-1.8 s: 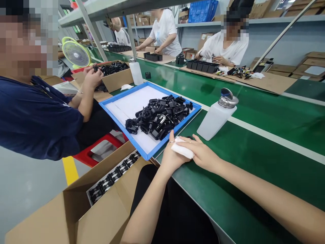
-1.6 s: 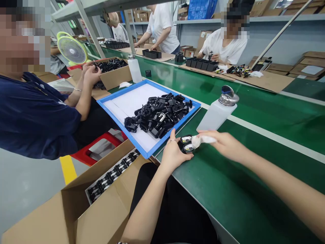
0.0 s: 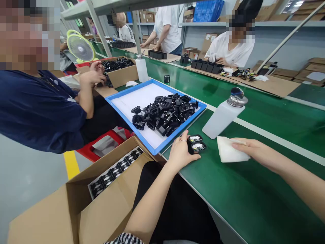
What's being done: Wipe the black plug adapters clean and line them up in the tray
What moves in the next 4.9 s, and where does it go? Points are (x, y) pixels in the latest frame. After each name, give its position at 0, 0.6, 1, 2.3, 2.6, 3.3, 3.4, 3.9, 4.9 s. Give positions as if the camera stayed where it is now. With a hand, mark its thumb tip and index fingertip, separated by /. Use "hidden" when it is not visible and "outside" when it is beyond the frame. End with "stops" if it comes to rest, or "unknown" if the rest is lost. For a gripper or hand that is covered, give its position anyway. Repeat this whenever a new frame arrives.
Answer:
white wiping cloth: (231, 150) (221, 155) (223, 157) stops
black two-pin plug cap: hidden (160, 130) (181, 134) (195, 134) stops
black two-pin plug cap: hidden hidden hidden hidden hidden hidden (168, 118) (175, 113) (208, 139)
left hand: (201, 158)/(189, 131) (163, 134)/(160, 124) (185, 138)/(180, 126) (192, 140)/(194, 130) (196, 138)/(192, 135) (185, 136)/(185, 130) (168, 125)/(170, 120) (172, 117)/(175, 113) (200, 155)/(196, 141)
right hand: (230, 142)/(221, 141) (214, 140)/(211, 141) (187, 137)/(184, 129) (198, 137)/(193, 130) (198, 138)/(194, 134) (200, 139)/(194, 129) (204, 137)/(198, 123) (207, 136)/(202, 123) (207, 145)/(203, 137)

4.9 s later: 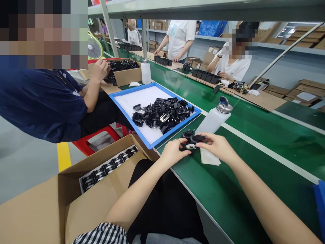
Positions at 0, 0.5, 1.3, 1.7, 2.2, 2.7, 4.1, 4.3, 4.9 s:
black adapter body: (188, 147) (189, 148) (196, 146) (192, 147) (196, 147) (193, 148) (187, 144) stops
black adapter body: (199, 93) (199, 93) (199, 93) (199, 93) (245, 105) (294, 117) hidden (206, 158) (201, 158)
black adapter body: (217, 89) (217, 89) (217, 89) (217, 89) (217, 89) (217, 89) (303, 124) (260, 138) (203, 170)
black two-pin plug cap: (198, 138) (193, 145) (195, 144) (192, 146) (195, 146) (193, 146) (188, 141) stops
left hand: (190, 152)/(188, 140) (190, 151)/(189, 141) (188, 151)/(187, 143) (192, 151)/(189, 144) (200, 148)/(202, 145) (200, 148)/(198, 144) unknown
right hand: (197, 143)/(194, 136) (192, 150)/(189, 143) (194, 152)/(192, 146) (211, 146)/(210, 138) unknown

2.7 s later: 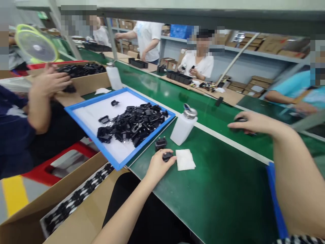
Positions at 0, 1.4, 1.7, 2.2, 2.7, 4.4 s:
white wiping cloth: (185, 160) (185, 160) (185, 160) (185, 160) (186, 154) (199, 191)
black adapter body: (167, 158) (160, 155) stops
black adapter body: (241, 121) hidden (174, 173) (170, 172) stops
black adapter body: (219, 102) (253, 121) (219, 142) (173, 182) (171, 183) (171, 185)
black two-pin plug cap: (168, 155) (160, 152) stops
right hand: (227, 127)/(231, 127) (241, 118)/(248, 114) (210, 146)/(215, 132) (186, 182)/(182, 158) (186, 160)/(185, 156) (196, 174)/(189, 177)

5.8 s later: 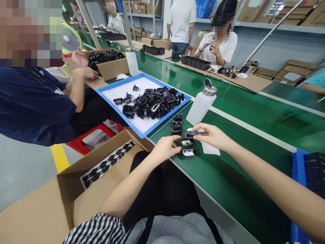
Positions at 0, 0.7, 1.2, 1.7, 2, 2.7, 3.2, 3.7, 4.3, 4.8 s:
black adapter body: (187, 144) (184, 146) (192, 142) (190, 143) (187, 141) (177, 137) stops
black adapter body: (188, 152) (188, 152) (188, 152) (188, 152) (188, 152) (188, 152) (188, 152) (188, 152) (186, 153) (181, 153)
black two-pin plug cap: (191, 134) (186, 141) (193, 140) (191, 139) (187, 138) (178, 134) stops
black two-pin plug cap: hidden hidden hidden hidden hidden (126, 112) (142, 112) (172, 135) (194, 138) (183, 150)
right hand: (192, 137)/(191, 133) (190, 142)/(185, 137) (191, 141)/(185, 141) (190, 140)/(184, 141) (187, 139)/(185, 138) (179, 137)/(182, 135) (190, 130)/(192, 129) (181, 131)/(173, 136) (193, 141)/(189, 134) (187, 151)/(181, 147)

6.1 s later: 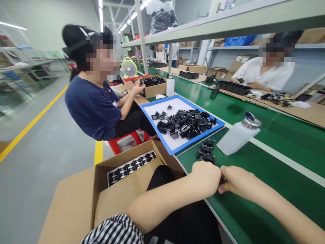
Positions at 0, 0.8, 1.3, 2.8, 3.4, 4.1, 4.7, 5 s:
black adapter body: (208, 146) (208, 146) (208, 146) hidden hidden hidden outside outside
black adapter body: (205, 152) (205, 152) (205, 152) hidden hidden hidden outside hidden
black adapter body: (223, 180) (219, 183) (205, 168) hidden hidden hidden hidden hidden
black two-pin plug cap: (208, 144) (208, 144) (208, 144) hidden hidden hidden outside hidden
black two-pin plug cap: (206, 150) (206, 150) (206, 150) hidden hidden hidden outside hidden
black two-pin plug cap: (223, 178) (221, 181) (208, 165) hidden hidden hidden hidden hidden
left hand: (216, 186)/(218, 184) (211, 185)/(210, 179) (205, 179)/(194, 145) unknown
right hand: (224, 185)/(222, 186) (218, 187)/(218, 182) (210, 174)/(213, 160) unknown

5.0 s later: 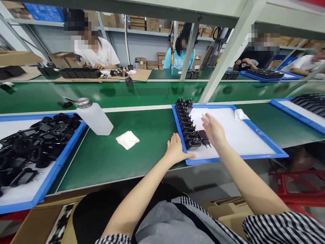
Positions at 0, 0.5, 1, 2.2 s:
black adapter body: (204, 138) (206, 134) (197, 154) (193, 156)
black two-pin plug cap: (206, 142) (209, 136) (198, 152) (193, 153)
left hand: (196, 156)/(176, 133) (188, 169)/(181, 149) (191, 171)/(184, 153) (191, 162)/(190, 149)
right hand: (209, 116)/(204, 114) (206, 140)/(207, 130) (191, 151)/(201, 139) (198, 153)/(198, 149)

